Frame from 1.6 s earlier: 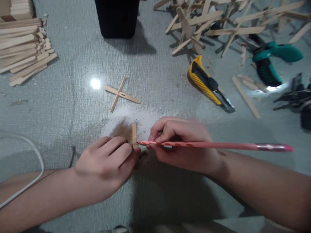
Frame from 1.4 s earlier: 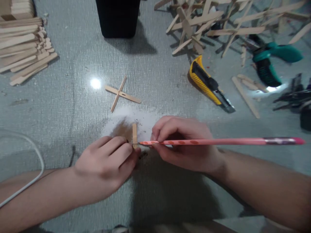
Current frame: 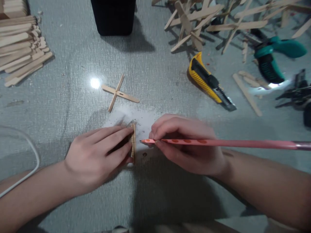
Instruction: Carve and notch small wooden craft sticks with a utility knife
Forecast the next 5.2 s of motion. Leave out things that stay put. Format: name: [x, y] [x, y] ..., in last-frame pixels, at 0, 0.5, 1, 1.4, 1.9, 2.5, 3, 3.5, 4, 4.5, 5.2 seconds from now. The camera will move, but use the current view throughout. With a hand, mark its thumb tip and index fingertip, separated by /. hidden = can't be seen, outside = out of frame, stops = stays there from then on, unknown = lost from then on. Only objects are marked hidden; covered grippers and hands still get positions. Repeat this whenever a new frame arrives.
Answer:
pink pencil: [226, 143] [226, 147] [225, 165] [227, 164] [225, 163] [224, 167] [223, 167] [221, 166] stops
right hand: [155, 141]/[157, 147] [153, 144]/[159, 151] [149, 149]/[163, 157] [149, 149]/[162, 157] [149, 149]/[162, 157] [149, 150]/[161, 158] [148, 150]/[159, 155] stops

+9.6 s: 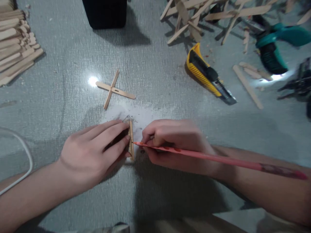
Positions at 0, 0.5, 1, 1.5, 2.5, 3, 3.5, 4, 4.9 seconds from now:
pink pencil: [220, 159] [222, 155] [222, 156] [219, 156] [214, 156] [215, 159] [214, 158] [213, 156] [217, 161]

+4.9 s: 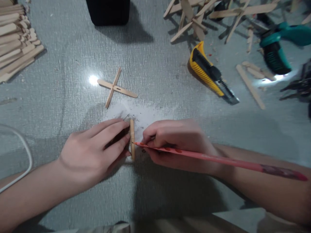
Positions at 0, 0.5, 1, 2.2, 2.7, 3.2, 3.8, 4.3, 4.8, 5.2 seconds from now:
pink pencil: [220, 161] [221, 163] [224, 161] [220, 160] [220, 160] [224, 151] [225, 150] [222, 155] [223, 159] [221, 160]
left hand: [128, 147]/[131, 138] [128, 147]/[132, 137] [127, 146]/[130, 138] [128, 146]/[131, 138] [128, 147]/[131, 138] [124, 151]/[128, 139] [126, 160]/[132, 147] [128, 160]/[132, 148] [129, 163]/[132, 150] [132, 161]/[131, 151]
right hand: [145, 149]/[160, 156] [146, 149]/[162, 156] [147, 148]/[163, 156] [146, 148]/[159, 154] [146, 149]/[160, 154] [149, 141]/[162, 151] [148, 141]/[161, 150] [148, 143]/[160, 151] [145, 146]/[157, 153] [147, 148]/[160, 155]

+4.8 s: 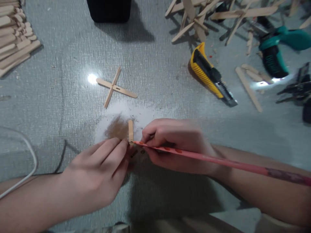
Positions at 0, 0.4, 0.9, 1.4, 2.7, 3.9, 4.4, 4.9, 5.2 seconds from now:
pink pencil: [223, 162] [221, 163] [219, 159] [218, 161] [219, 167] [233, 159] [188, 169] [144, 67] [151, 78]
short wooden craft stick: [131, 138] [131, 139] [131, 139] [131, 140] [132, 139] [131, 139] [125, 143] stops
left hand: [127, 164]/[131, 151] [130, 162]/[130, 152] [130, 159]/[128, 154] [128, 158]/[128, 152] [130, 163]/[128, 157] [129, 161]/[129, 155] [103, 150]/[105, 150] [100, 144]/[100, 133] [107, 140]/[104, 125]
right hand: [145, 148]/[156, 155] [146, 149]/[160, 156] [146, 145]/[159, 155] [145, 146]/[159, 156] [145, 151]/[159, 158] [153, 140]/[163, 149] [162, 122]/[153, 131] [151, 90]/[153, 76] [168, 85]/[177, 65]

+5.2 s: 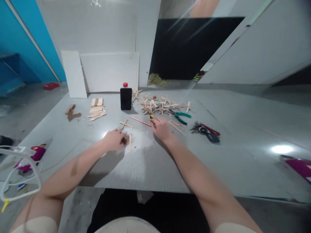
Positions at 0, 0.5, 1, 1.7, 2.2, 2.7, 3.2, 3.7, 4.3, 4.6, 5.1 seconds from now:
short wooden craft stick: [130, 142] hidden hidden hidden [132, 139] [134, 135] [134, 139] [135, 143] [135, 143] [135, 143] [137, 141]
yellow and black utility knife: [153, 118] [155, 121] [163, 115] [163, 131] [159, 130] [156, 129] [157, 126] [160, 123] [158, 124] [159, 124] [154, 127]
left hand: [124, 143]/[124, 137] [131, 147]/[131, 139] [132, 149]/[133, 139] [133, 153]/[135, 139] [131, 147]/[127, 146] [131, 142]/[135, 136] [133, 142]/[138, 140] [135, 143]/[136, 141] [134, 142]/[136, 141] [134, 142]/[137, 140] [133, 143]/[136, 137]
right hand: [149, 125]/[151, 120] [154, 125]/[156, 120] [158, 117]/[161, 112] [154, 130]/[155, 126] [151, 133]/[152, 131] [148, 132]/[146, 132] [146, 128]/[146, 129] [145, 129]/[148, 130] [146, 130]/[147, 130] [146, 130]/[146, 130] [143, 131]/[142, 133]

